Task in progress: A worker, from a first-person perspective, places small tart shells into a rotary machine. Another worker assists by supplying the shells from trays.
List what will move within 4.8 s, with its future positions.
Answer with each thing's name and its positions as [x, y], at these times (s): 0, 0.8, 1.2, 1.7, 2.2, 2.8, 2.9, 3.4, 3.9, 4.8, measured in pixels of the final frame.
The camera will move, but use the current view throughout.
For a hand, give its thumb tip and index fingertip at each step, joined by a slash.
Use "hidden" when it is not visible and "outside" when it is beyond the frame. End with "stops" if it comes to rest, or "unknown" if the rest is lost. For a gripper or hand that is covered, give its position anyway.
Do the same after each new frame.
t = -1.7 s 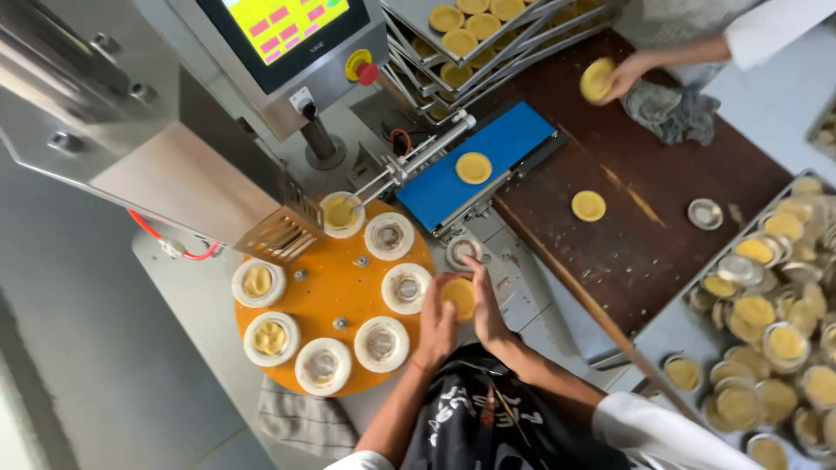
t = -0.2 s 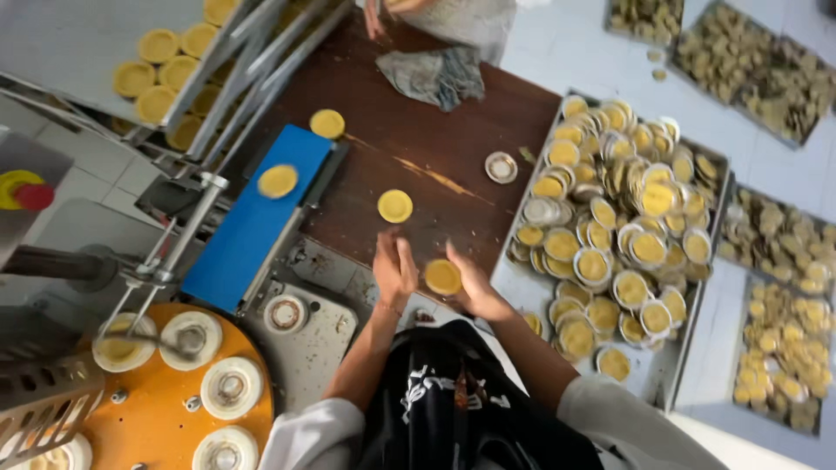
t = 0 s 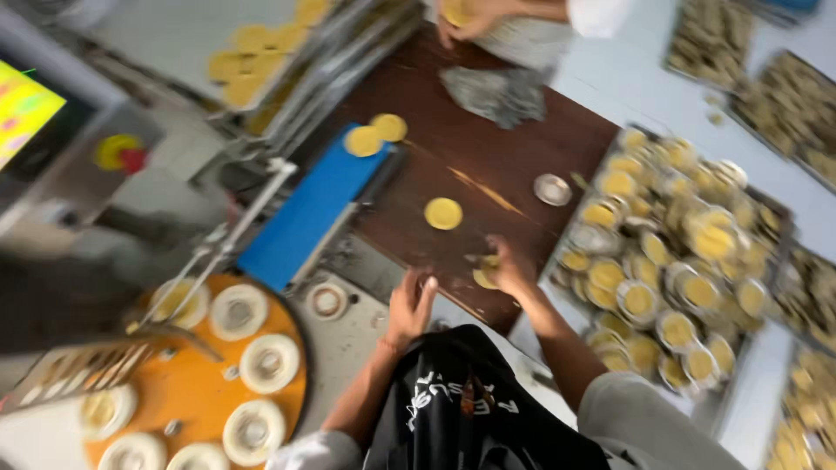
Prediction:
yellow tart shell: [176, 302] [176, 302] [176, 302] [286, 265] [327, 290] [355, 301] [355, 294] [348, 287] [373, 277] [402, 231]
left hand: [430, 277]/[427, 274] [312, 336]/[305, 336] [311, 327]/[305, 328] [292, 314]/[286, 297] [309, 285]/[344, 269] [333, 280]/[353, 276] [297, 276]/[324, 259] [322, 293]/[356, 266] [350, 271]/[370, 257] [369, 292]/[364, 289]
right hand: [466, 252]/[478, 235] [292, 274]/[284, 215] [292, 259]/[289, 201] [320, 299]/[302, 231] [367, 240]/[344, 233] [400, 239]/[360, 236] [400, 237]/[354, 247] [387, 248]/[367, 215] [386, 243]/[369, 236] [374, 211]/[384, 177]

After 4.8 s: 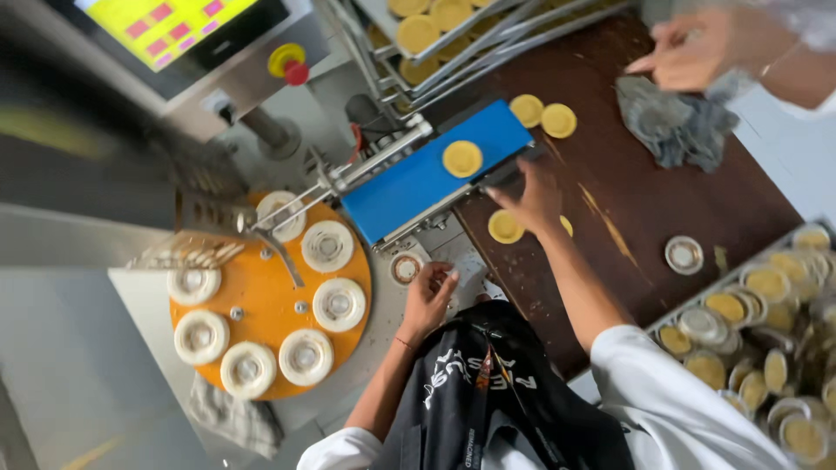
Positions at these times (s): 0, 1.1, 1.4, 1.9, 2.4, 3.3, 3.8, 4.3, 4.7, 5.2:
yellow tart shell: [462, 159] [427, 272] [422, 260] [455, 236] [489, 238] [597, 306] stops
stack of metal tart tins with dough: hidden hidden hidden hidden hidden hidden hidden [728, 292] [724, 289] [623, 376]
left hand: [456, 275]/[450, 269] [404, 257]/[421, 245] [376, 257]/[394, 228] [367, 238]/[398, 198] [436, 202]/[476, 189] [495, 314]/[497, 307] [538, 366]/[530, 351] [552, 402]/[536, 383] [569, 387]/[556, 364] [662, 446]/[669, 370]
right hand: [491, 196]/[516, 165] [452, 214]/[429, 204] [438, 236]/[423, 216] [516, 213]/[473, 183] [544, 213]/[502, 195] [565, 337]/[588, 325] [691, 313]/[742, 298] [708, 297]/[768, 253] [710, 287]/[739, 268] [630, 385]/[642, 363]

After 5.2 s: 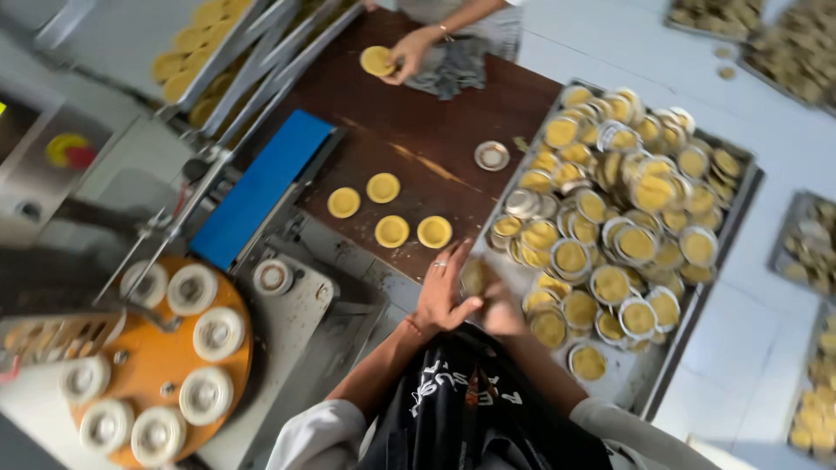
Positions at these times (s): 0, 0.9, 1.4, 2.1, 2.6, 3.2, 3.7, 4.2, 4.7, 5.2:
stack of metal tart tins with dough: [477, 277] [572, 312] [555, 311] [518, 304] [529, 285] [405, 309] [274, 378] [217, 408] [194, 348] [236, 319]
small stack of tart tins with dough: hidden hidden [508, 262] [483, 273] [492, 295] [331, 342] [211, 397] [193, 423] [195, 403] [194, 413]
left hand: [483, 305]/[470, 245] [530, 286]/[554, 217] [515, 310]/[520, 261] [500, 301]/[505, 272] [497, 306]/[486, 279] [301, 356]/[301, 335] [184, 416]/[142, 423] [160, 436]/[137, 423] [176, 415]/[149, 400] [199, 406]/[156, 398]
right hand: [483, 281]/[488, 259] [580, 294]/[569, 284] [569, 297]/[553, 289] [526, 290]/[509, 276] [543, 271]/[521, 258] [408, 286]/[386, 281] [269, 362]/[255, 351] [211, 430]/[207, 393] [175, 377]/[182, 339] [231, 313]/[225, 297]

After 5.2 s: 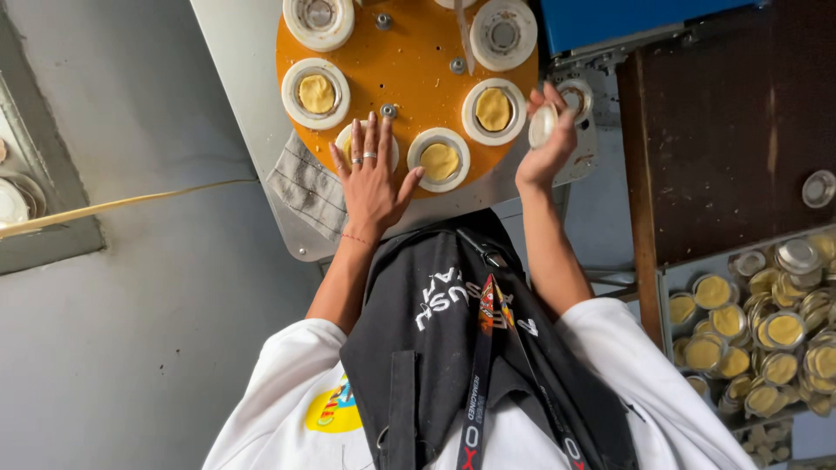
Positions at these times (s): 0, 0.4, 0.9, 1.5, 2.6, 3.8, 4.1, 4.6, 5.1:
stack of metal tart tins with dough: [543, 125] [519, 180] [495, 103] [517, 120] hidden hidden hidden hidden hidden
small stack of tart tins with dough: [363, 146] [362, 147] [317, 89] [317, 89] hidden hidden hidden hidden hidden
stack of metal tart tins with dough: hidden hidden hidden hidden hidden [777, 364] [776, 324] [801, 355] [779, 365]
small stack of tart tins with dough: hidden hidden hidden hidden hidden [701, 299] [690, 292] [702, 314] [616, 268]
left hand: [424, 166]/[387, 117] [431, 168]/[385, 125] [462, 200]/[452, 144] [508, 226]/[487, 158] [675, 316]/[720, 291] [691, 319]/[713, 293] [679, 327]/[708, 305] [698, 333]/[724, 300] [616, 250]/[631, 248]
right hand: [563, 120]/[546, 86] [549, 173]/[513, 144] [481, 117]/[494, 80] [578, 224]/[622, 210] [681, 329]/[747, 332] [775, 348]/[821, 349] [756, 330]/[814, 314] [791, 338]/outside [827, 391]/[810, 358]

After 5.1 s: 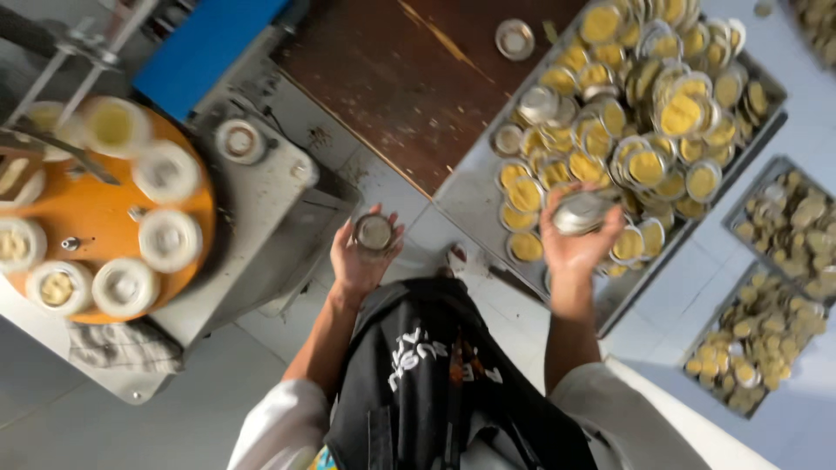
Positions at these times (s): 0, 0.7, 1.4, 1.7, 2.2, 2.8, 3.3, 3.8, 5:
stack of metal tart tins with dough: [583, 210] [180, 210] [155, 201] [152, 232] [164, 194] [143, 260] [143, 260] [143, 260] hidden
small stack of tart tins with dough: [374, 232] [125, 273] [142, 259] [75, 283] [66, 289] [154, 267] [137, 229] [147, 192] [147, 191]
left hand: [351, 221]/[379, 207] [162, 257]/[122, 252] [160, 248]/[135, 237] [96, 270]/[80, 256] [104, 272]/[73, 263] [145, 254]/[163, 245] [194, 233]/[182, 211] [198, 210]/[180, 164] [208, 192]/[165, 183]
right hand: [621, 207]/[591, 188] [162, 233]/[153, 208] [119, 223]/[110, 205] [112, 243]/[107, 223] [135, 196]/[134, 189] [268, 222]/[273, 220] [263, 220]/[268, 219] [240, 216]/[244, 212] [266, 10]/outside

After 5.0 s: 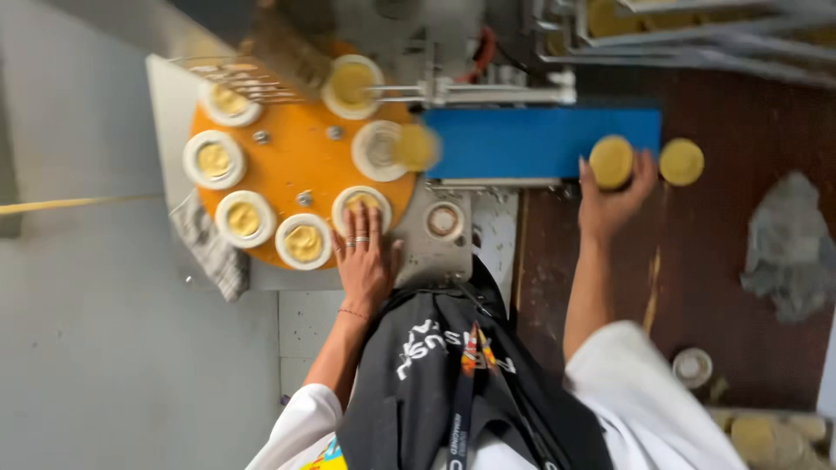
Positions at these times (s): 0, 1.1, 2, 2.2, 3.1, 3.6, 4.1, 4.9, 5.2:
small stack of tart tins with dough: [362, 209] [318, 252] [318, 252] [318, 252] hidden hidden hidden hidden hidden
yellow tart shell: [610, 161] [442, 356] [549, 373] [577, 347] [335, 245] [292, 247] [241, 239] [239, 231] [239, 231]
yellow tart shell: hidden hidden hidden hidden [268, 202] [268, 202] [268, 202] [268, 202] [487, 236]
left hand: [395, 239]/[377, 207] [467, 222]/[481, 214] [532, 328]/[547, 304] [546, 316]/[565, 271] [338, 222]/[304, 212] [324, 235]/[284, 213] [319, 228]/[269, 216] [353, 239]/[326, 221] [397, 231]/[379, 208]
right hand: [580, 164]/[647, 152] [531, 316]/[518, 263] [598, 333]/[577, 279] [608, 328]/[583, 266] [504, 181]/[565, 148] [507, 175]/[555, 155] [500, 209]/[513, 196] [508, 165]/[576, 141] [493, 175]/[540, 140]

